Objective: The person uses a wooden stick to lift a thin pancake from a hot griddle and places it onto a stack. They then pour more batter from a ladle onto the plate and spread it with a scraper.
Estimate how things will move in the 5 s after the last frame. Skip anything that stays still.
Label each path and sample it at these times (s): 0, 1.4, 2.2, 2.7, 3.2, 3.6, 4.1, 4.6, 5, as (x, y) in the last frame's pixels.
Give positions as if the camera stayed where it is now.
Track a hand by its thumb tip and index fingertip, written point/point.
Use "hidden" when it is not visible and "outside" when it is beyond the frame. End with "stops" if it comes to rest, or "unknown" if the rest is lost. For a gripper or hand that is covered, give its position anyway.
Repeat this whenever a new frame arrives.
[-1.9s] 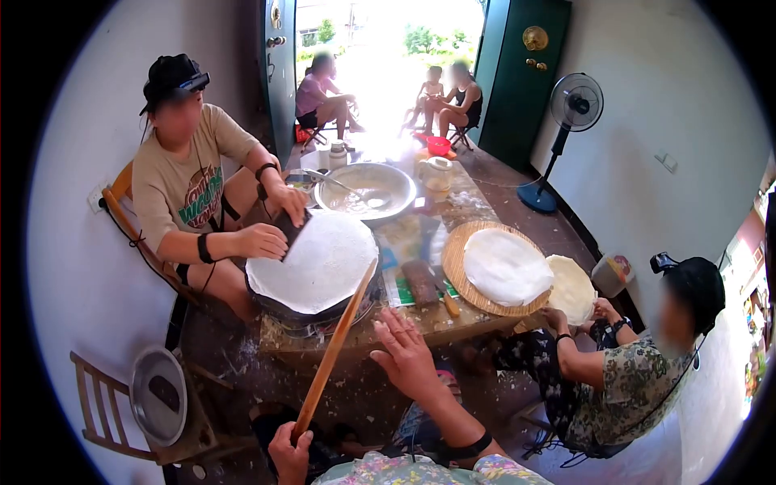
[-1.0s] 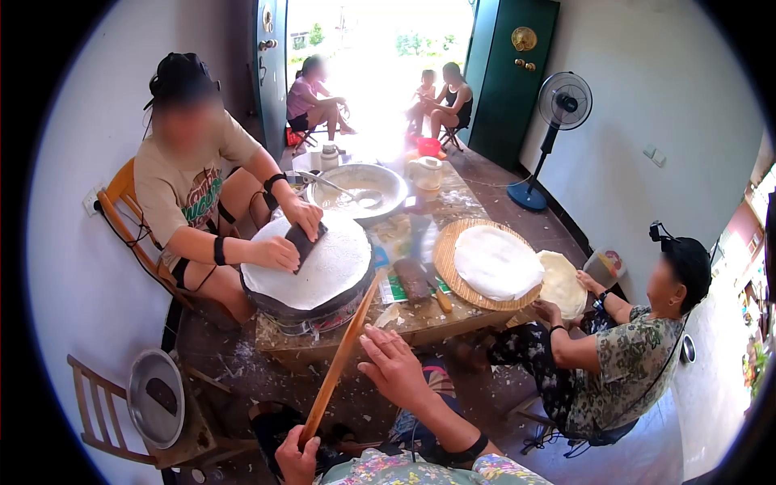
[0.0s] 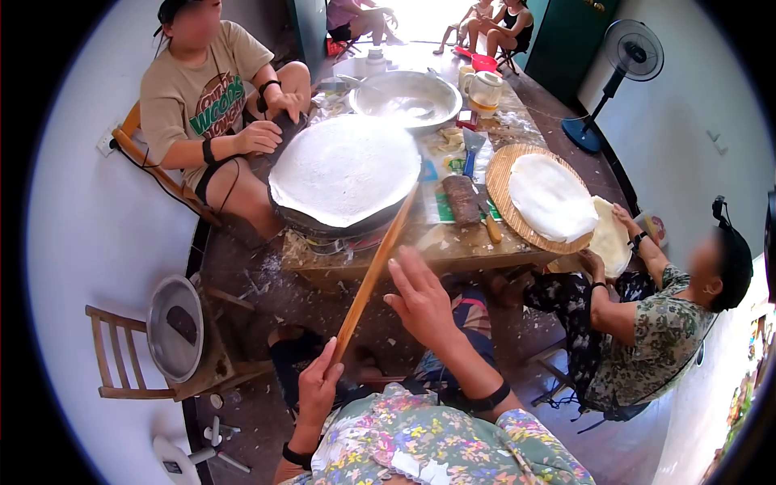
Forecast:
long wooden stick: (371, 278) (335, 214) (358, 206) (370, 209) (365, 225) (370, 209) (368, 227) (383, 220) (340, 236)
left hand: (341, 367)/(333, 339) (302, 282)/(302, 255) (322, 266)/(323, 240) (321, 272)/(328, 245) (319, 301)/(322, 270) (324, 276)/(327, 249) (322, 301)/(324, 271) (330, 293)/(336, 261) (308, 315)/(305, 285)
right hand: (390, 297)/(394, 262) (336, 215)/(347, 189) (360, 201)/(374, 179) (368, 214)/(385, 191) (359, 230)/(379, 202) (364, 212)/(382, 191) (364, 230)/(381, 207) (374, 225)/(393, 202) (335, 240)/(350, 213)

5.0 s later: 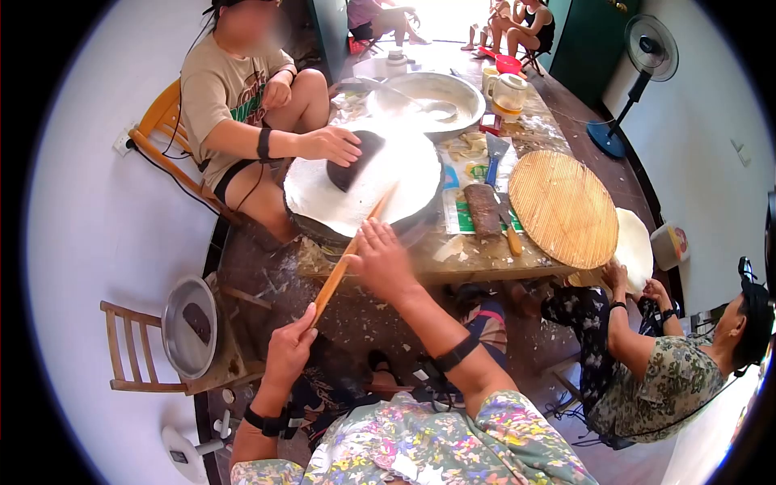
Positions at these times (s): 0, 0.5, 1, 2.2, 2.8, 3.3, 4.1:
long wooden stick: (349, 255) (334, 243) (367, 211) (364, 247) (381, 289) (361, 297) (288, 317)
left hand: (315, 333)/(313, 304) (306, 316)/(303, 288) (331, 270)/(334, 245) (327, 311)/(329, 284) (339, 367)/(337, 338) (332, 370)/(329, 343) (283, 396)/(273, 372)
right hand: (345, 257)/(361, 229) (333, 248)/(348, 213) (352, 224)/(373, 193) (348, 254)/(371, 223) (366, 313)/(385, 277) (356, 315)/(365, 283) (388, 216)/(373, 203)

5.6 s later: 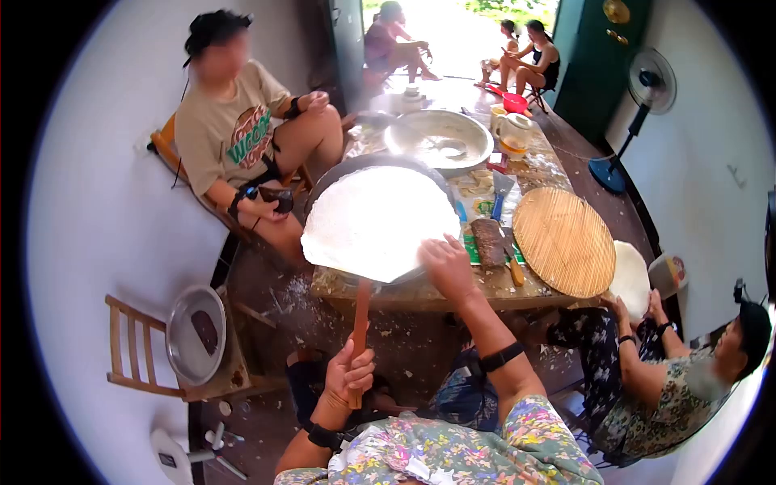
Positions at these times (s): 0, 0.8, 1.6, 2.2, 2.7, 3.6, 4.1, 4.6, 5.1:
long wooden stick: (363, 303) (545, 270) (494, 276) (513, 280) (531, 280) (508, 292) (507, 288) (448, 242) (484, 261)
thin white pancake: (381, 223) (568, 235) stops
left hand: (347, 340)/(366, 324) (528, 298)/(527, 283) (449, 366)/(449, 349) (462, 366)/(460, 348) (480, 363)/(478, 350) (468, 376)/(468, 369) (467, 374)/(468, 370) (441, 361)/(443, 348) (436, 373)/(442, 350)
right hand: (423, 255)/(423, 252) (582, 263)/(579, 263) (490, 367)/(487, 354) (475, 381)/(481, 376) (491, 382)/(490, 373) (463, 397)/(460, 383) (459, 402)/(453, 386) (446, 405)/(449, 397) (454, 372)/(448, 363)

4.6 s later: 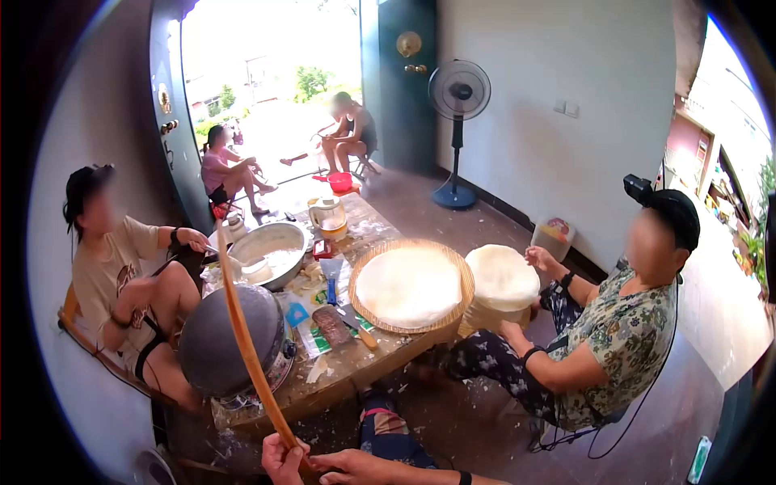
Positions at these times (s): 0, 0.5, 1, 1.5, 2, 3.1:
long wooden stick: (246, 348) (292, 350) (285, 353) (220, 309) (188, 359) (220, 383)
left hand: (294, 446)/(290, 435) (297, 456)/(288, 436) outside outside outside outside
right hand: (325, 481)/(326, 473) (321, 451)/(314, 446) (355, 389)/(328, 368) (253, 318)/(236, 306) (239, 349)/(213, 344) (290, 390)/(260, 378)

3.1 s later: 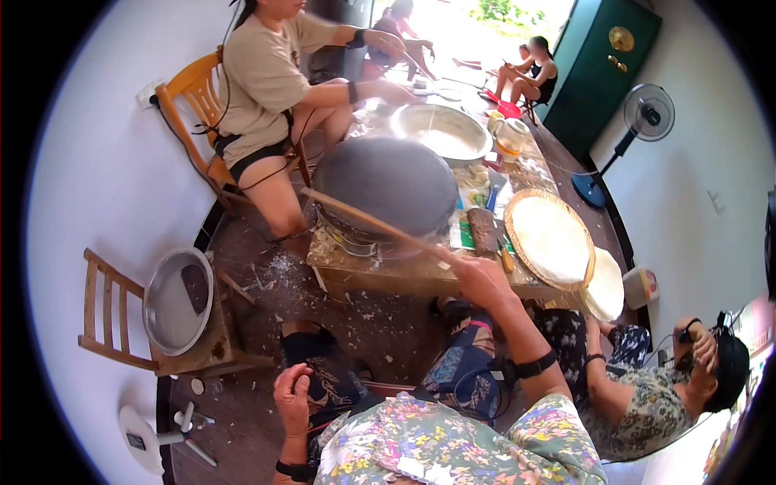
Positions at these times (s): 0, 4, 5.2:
long wooden stick: (386, 227) hidden (371, 346)

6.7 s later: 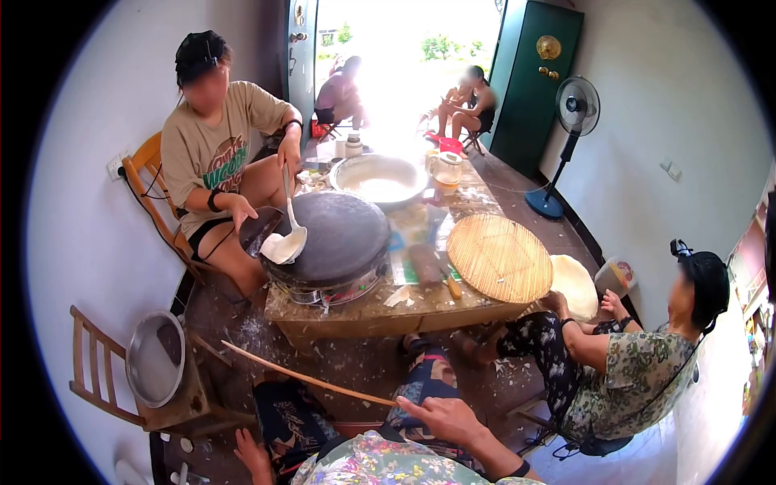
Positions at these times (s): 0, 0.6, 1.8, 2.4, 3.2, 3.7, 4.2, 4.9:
long wooden stick: (315, 382) (318, 383) (312, 382) (301, 390) (229, 407) (223, 394) (218, 381) (371, 386)
left hand: (261, 449)/(243, 430) (261, 443)/(245, 428) (263, 443)/(245, 429) (265, 441)/(256, 423) (344, 422)/(338, 384) (331, 420)/(340, 401) (247, 406)/(253, 398) (321, 442)/(319, 434)
right hand: (427, 419)/(398, 397) (425, 423)/(400, 398) (425, 425)/(402, 397) (416, 427)/(390, 403) (347, 430)/(319, 400) (340, 428)/(320, 393) (368, 411)/(360, 377) (368, 417)/(361, 399)

